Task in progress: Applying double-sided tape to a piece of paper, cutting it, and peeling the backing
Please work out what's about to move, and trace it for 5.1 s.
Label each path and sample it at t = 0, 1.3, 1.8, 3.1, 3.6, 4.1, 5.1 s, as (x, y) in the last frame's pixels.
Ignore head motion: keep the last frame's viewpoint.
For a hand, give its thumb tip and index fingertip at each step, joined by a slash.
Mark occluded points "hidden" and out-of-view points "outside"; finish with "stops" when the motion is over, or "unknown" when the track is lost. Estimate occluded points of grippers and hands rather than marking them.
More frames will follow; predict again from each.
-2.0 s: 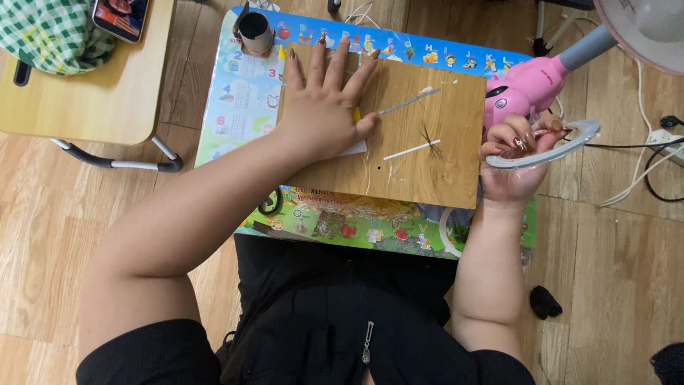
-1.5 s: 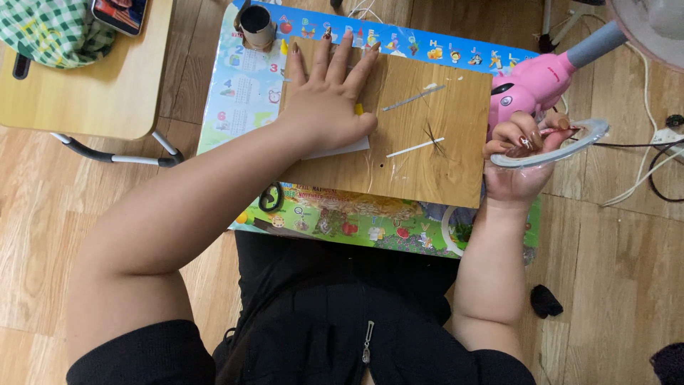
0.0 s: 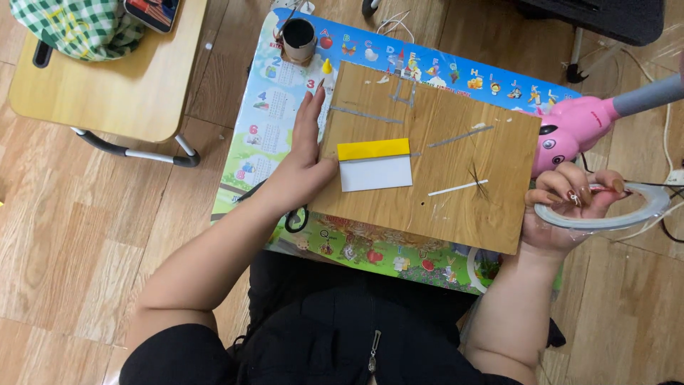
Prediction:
thin grey tape roll: (602, 206) (386, 279) (345, 243) (354, 241) stops
black tweezers: (252, 191) (252, 191) (276, 176) (288, 211) (299, 220) (311, 229) (314, 225)
left hand: (328, 160)/(323, 92) (300, 148)/(305, 139) (267, 206)/(267, 198) (322, 189)/(319, 174) (324, 190)/(327, 177) (331, 194)/(325, 177) (331, 200)/(329, 185)
right hand: (613, 193)/(617, 194) (412, 280)/(404, 267) (354, 246)/(343, 232) (338, 232)/(347, 190) (343, 226)/(349, 191) stops

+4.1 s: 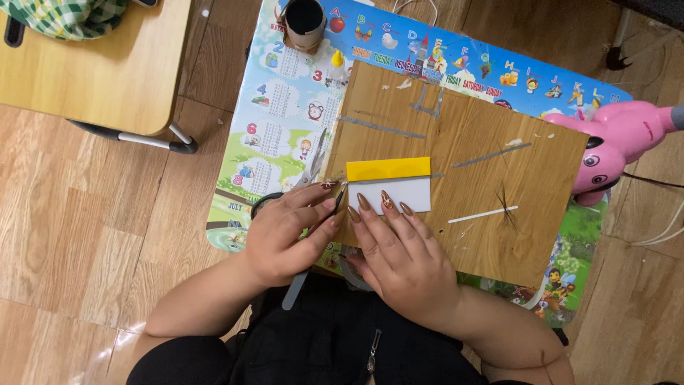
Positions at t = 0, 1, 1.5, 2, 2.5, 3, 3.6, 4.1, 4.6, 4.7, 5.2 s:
black tweezers: (310, 255) (314, 252) (321, 257) (324, 258) (333, 260) (342, 265) (306, 250) stops
left hand: (333, 221)/(327, 205) (333, 228)/(331, 216) (347, 227)/(340, 219) (350, 232)/(342, 212) (363, 232)/(356, 214) (369, 238)/(364, 214) (320, 233)/(329, 225) (322, 227)/(332, 218) (322, 228)/(333, 217) stops

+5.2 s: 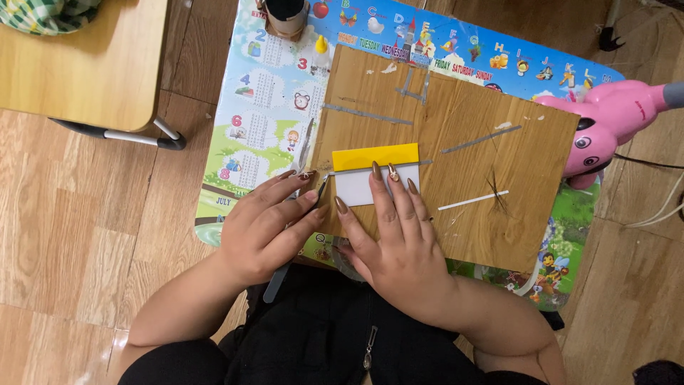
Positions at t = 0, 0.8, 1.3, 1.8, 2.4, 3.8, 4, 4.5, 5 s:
black tweezers: (296, 240) (293, 241) (290, 241) (288, 241) (287, 245) (286, 241) (271, 237) (246, 223) (265, 216)
left hand: (310, 224)/(321, 210) (310, 219)/(318, 206) (304, 222)/(317, 207) (300, 223)/(316, 206) (302, 225)/(315, 213) (300, 220)/(312, 205) (294, 217)/(303, 208) (291, 202)/(281, 201) (305, 200)/(300, 196)

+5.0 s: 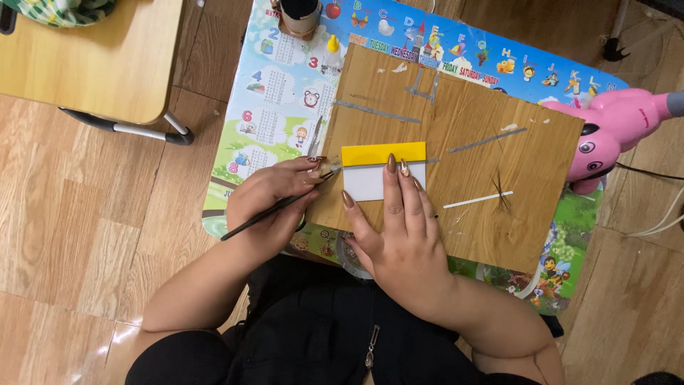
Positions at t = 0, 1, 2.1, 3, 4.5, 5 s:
black tweezers: (276, 206) (303, 231) (332, 225) (329, 230) (333, 237) (349, 239)
left hand: (315, 193)/(310, 188) (317, 220)/(330, 200) (327, 246)/(348, 205) (331, 239)/(342, 206) (330, 243)/(347, 207) (343, 244)/(364, 219)
right hand: (342, 231)/(348, 196) (346, 231)/(352, 201) (344, 231)/(366, 184) (344, 231)/(365, 184) (345, 230)/(364, 188) (346, 243)/(372, 194)

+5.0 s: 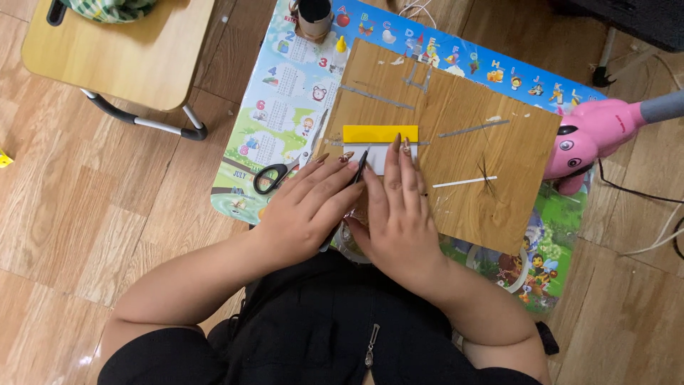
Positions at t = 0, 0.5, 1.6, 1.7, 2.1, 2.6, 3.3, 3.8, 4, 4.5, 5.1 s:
black tweezers: (344, 201) (365, 196) (329, 198) (327, 197) (323, 200) (325, 203) (332, 202) (324, 201) (321, 202) (320, 160) (316, 148)
left hand: (339, 205)/(358, 185) (365, 200)/(378, 185) (327, 207)/(339, 190) (323, 207)/(336, 190) (322, 209)/(329, 194) (330, 209)/(333, 194) (334, 210)/(341, 193) (323, 213)/(333, 191) (322, 214)/(330, 191) (336, 140)/(355, 107) (352, 163)/(357, 115)
right hand: (342, 213)/(367, 166) (354, 208)/(389, 177) (352, 205)/(385, 180) (351, 204)/(385, 180) (350, 205)/(385, 181) (351, 203)/(385, 181) (348, 210)/(364, 160) (347, 210)/(367, 157) (348, 213)/(366, 157) (346, 210)/(369, 171) (349, 205)/(376, 192)

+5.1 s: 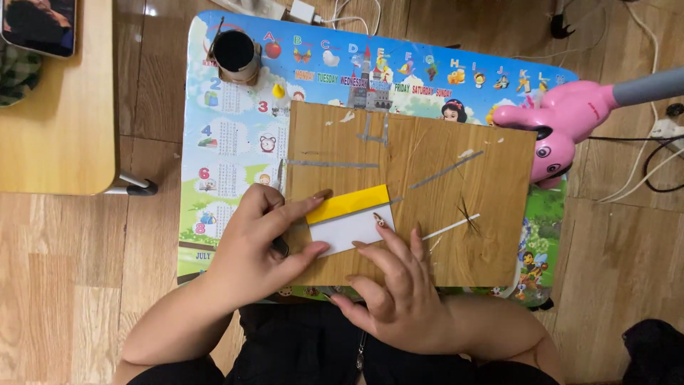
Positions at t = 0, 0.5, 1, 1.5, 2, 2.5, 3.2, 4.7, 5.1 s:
thin grey tape roll: (340, 294) (340, 294) (340, 294) (340, 294) (340, 294) (340, 294) (357, 290) (398, 333) (396, 349)
black tweezers: (279, 246) (277, 247) (275, 250) outside hidden hidden hidden (323, 321) (323, 321)
white tape roll: (497, 278) (497, 278) (497, 278) (497, 278) (497, 278) (531, 283) (523, 298) stops
left hand: (323, 248)/(317, 196) (322, 249)/(316, 196) (322, 257)/(313, 202) (277, 371)/(269, 353) (326, 344)/(335, 330) (343, 327)/(348, 307) (323, 325)/(325, 313) outside/(383, 373) outside
right hand: (330, 293)/(357, 283) (307, 305)/(345, 277) (306, 321)/(338, 286) (415, 361)/(425, 350) (540, 315)/(565, 286) (562, 284)/(576, 283) (366, 342)/(369, 317) (425, 307)/(427, 295) (424, 330)/(430, 318)

